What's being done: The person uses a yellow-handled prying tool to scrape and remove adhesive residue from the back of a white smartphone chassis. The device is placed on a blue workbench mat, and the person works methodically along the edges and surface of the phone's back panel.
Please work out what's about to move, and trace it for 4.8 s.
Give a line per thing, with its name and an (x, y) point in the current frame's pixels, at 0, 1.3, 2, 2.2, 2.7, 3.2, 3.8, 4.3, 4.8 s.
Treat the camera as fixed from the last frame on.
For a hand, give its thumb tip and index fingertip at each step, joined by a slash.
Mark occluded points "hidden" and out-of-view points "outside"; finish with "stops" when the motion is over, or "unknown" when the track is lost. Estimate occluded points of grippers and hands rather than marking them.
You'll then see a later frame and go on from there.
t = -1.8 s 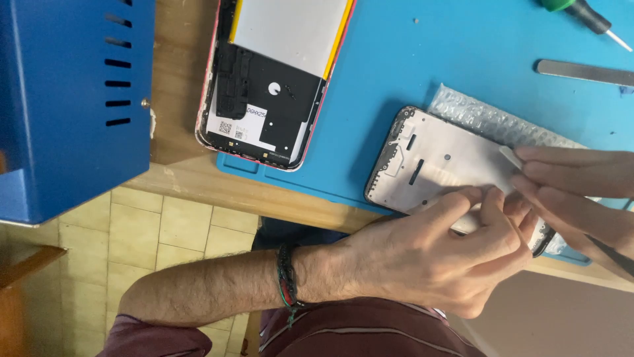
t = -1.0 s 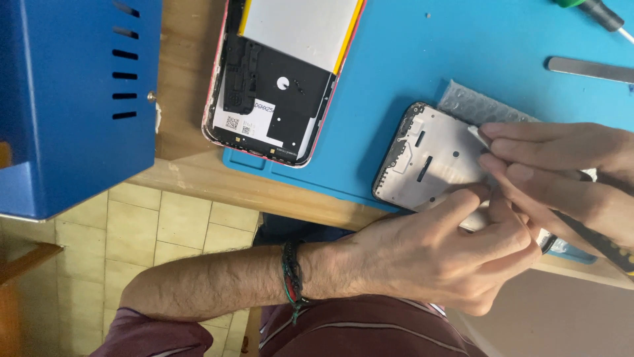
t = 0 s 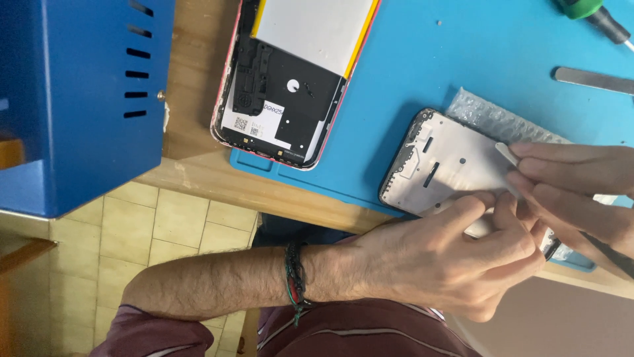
yellow and black prying tool: (586, 236) hidden outside outside outside (617, 274) (616, 277) (584, 227) (615, 268)
white smartphone chassis: (470, 184) (504, 186) stops
left hand: (512, 246)/(520, 212) (542, 244)/(559, 214) (562, 235)/(566, 220) (564, 232)/(565, 216) (568, 225)/(565, 211) (572, 230)/(567, 210) (571, 228)/(570, 206) (575, 226)/(570, 209) (569, 229)/(568, 210)

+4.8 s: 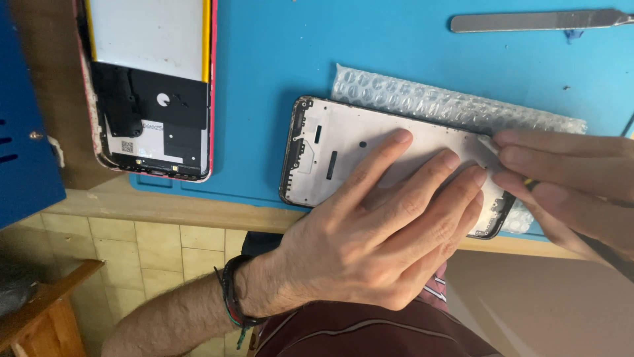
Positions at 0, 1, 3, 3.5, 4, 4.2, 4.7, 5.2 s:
yellow and black prying tool: (582, 238) (497, 206) (499, 198) (483, 205) (491, 212) (471, 189) (469, 214) (452, 211)
white smartphone chassis: (402, 168) (380, 166) (366, 165) (366, 168) (370, 169) (371, 168) (365, 169) (364, 168)
left hand: (475, 210)/(473, 187) (419, 239)/(443, 196) (399, 238)/(421, 198) (399, 240)/(424, 204) (399, 247)/(428, 205) (409, 239)/(429, 201) (391, 242)/(419, 205) (393, 237)/(418, 200)
right hand: (516, 190)/(528, 179) (442, 164)/(436, 146) (508, 97)/(398, 107) (460, 190)/(409, 147) (460, 197)/(412, 156) (427, 136)/(400, 138) (435, 179)/(401, 163) (434, 188)/(393, 169)

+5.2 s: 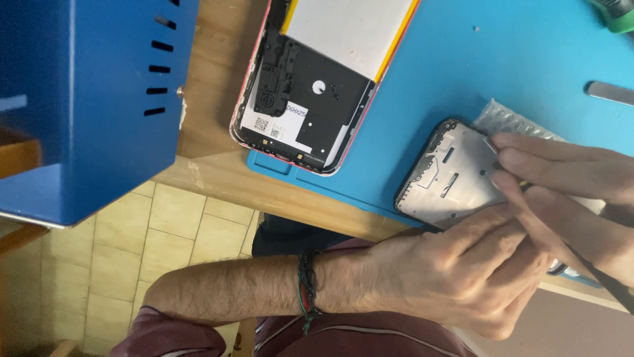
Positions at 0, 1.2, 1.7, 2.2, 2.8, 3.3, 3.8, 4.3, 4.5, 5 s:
yellow and black prying tool: (573, 252) (588, 256) (572, 244) (574, 210) (589, 255) (563, 242) (584, 254) (585, 255) (559, 245) (561, 242)
left hand: (528, 266)/(533, 235) (530, 273)/(538, 234) (527, 266)/(533, 235) (525, 280)/(535, 242) (519, 276)/(528, 244) (516, 267)/(525, 237) (530, 272)/(539, 238) (528, 270)/(533, 239) (531, 267)/(533, 238) (525, 266)/(531, 237)
right hand: (536, 226)/(527, 204) (537, 215)/(531, 203) (528, 228)/(521, 201) (571, 228)/(531, 165) (561, 240)/(525, 154) (524, 219)/(507, 200) (525, 222)/(515, 198) (527, 217)/(521, 195) (509, 214)/(505, 190) (532, 225)/(496, 192)

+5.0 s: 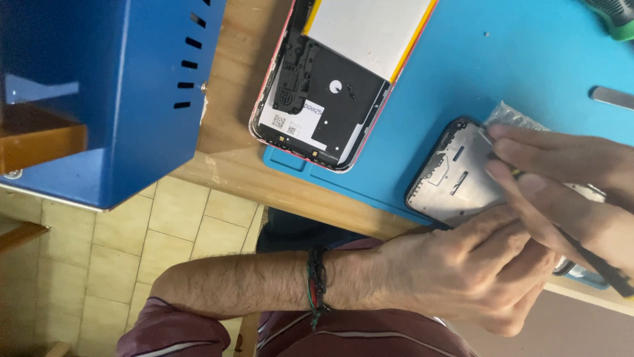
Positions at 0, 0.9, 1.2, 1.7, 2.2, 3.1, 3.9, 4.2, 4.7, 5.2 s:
yellow and black prying tool: (567, 238) (550, 248) (546, 248) (564, 257) (582, 259) outside outside outside outside outside
white smartphone chassis: (491, 196) (491, 194) (489, 194) (494, 197) (494, 199) (564, 224) (524, 211) (524, 211) (524, 211) (535, 204)
left hand: (533, 261)/(537, 235) (530, 262)/(534, 238) (534, 262)/(537, 237) (538, 265)/(539, 238) (539, 266)/(538, 243) (621, 320)/outside (514, 177)/(525, 155) (559, 143)/(539, 159) outside (524, 256)/outside
right hand: (538, 223)/(504, 190) (522, 198)/(489, 159) (518, 191)/(483, 154) (527, 196)/(493, 166) (533, 235)/(521, 198) outside outside outside outside outside

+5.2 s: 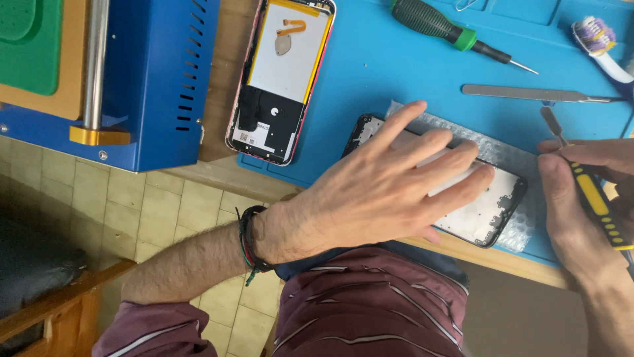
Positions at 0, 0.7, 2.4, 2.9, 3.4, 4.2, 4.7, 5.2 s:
yellow and black prying tool: (592, 194) (607, 186) (523, 253) (525, 253) (518, 248) (508, 235) (511, 235) (524, 241)
white smartphone chassis: (434, 180) (474, 212) (460, 207) (460, 205) (460, 206) (456, 207) stops
left hand: (443, 228)/(486, 168) (486, 239)/(496, 225) (459, 227)/(472, 209) (457, 226)/(469, 209) (455, 229)/(471, 207) (451, 229)/(464, 210) (454, 231)/(467, 211) (455, 230)/(471, 206)
right hand: (545, 152)/(562, 154) (553, 157)/(575, 139) (494, 189)/(479, 188) (500, 201)/(483, 199) (495, 208)/(486, 189) (476, 207)/(461, 189) (494, 173)/(485, 177) (540, 167)/(546, 147)

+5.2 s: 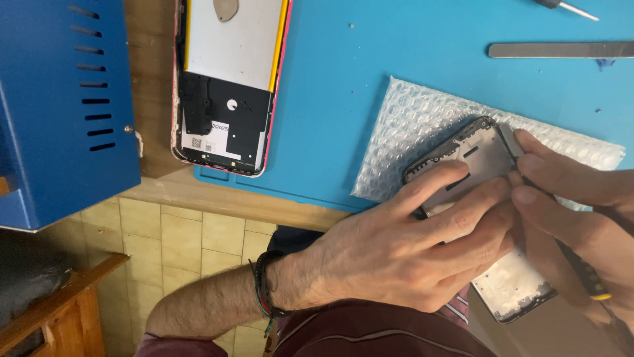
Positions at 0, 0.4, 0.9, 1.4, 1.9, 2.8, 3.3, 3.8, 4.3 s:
yellow and black prying tool: (567, 246) (568, 250) (567, 238) (570, 242) (570, 241) (562, 207) (560, 192) (556, 173) (523, 191)
white smartphone chassis: (487, 219) (490, 221) (484, 219) (487, 219) (487, 221) (483, 219) (487, 223) (486, 233) (489, 235)
left hand: (493, 258)/(507, 216) (490, 255)/(502, 215) (490, 254)/(497, 219) (489, 259)/(503, 222) (491, 258)/(502, 220) (487, 255)/(508, 218) (488, 246)/(506, 232) (488, 258)/(507, 234) (490, 254)/(503, 236)
right hand: (587, 149)/(602, 125) (539, 212)/(525, 213) (532, 224)/(509, 202) (528, 208)/(510, 186) (522, 201)/(506, 185) (503, 170)/(499, 151) (534, 148)/(537, 135) (567, 137)/(503, 123) (521, 124)/(519, 124)

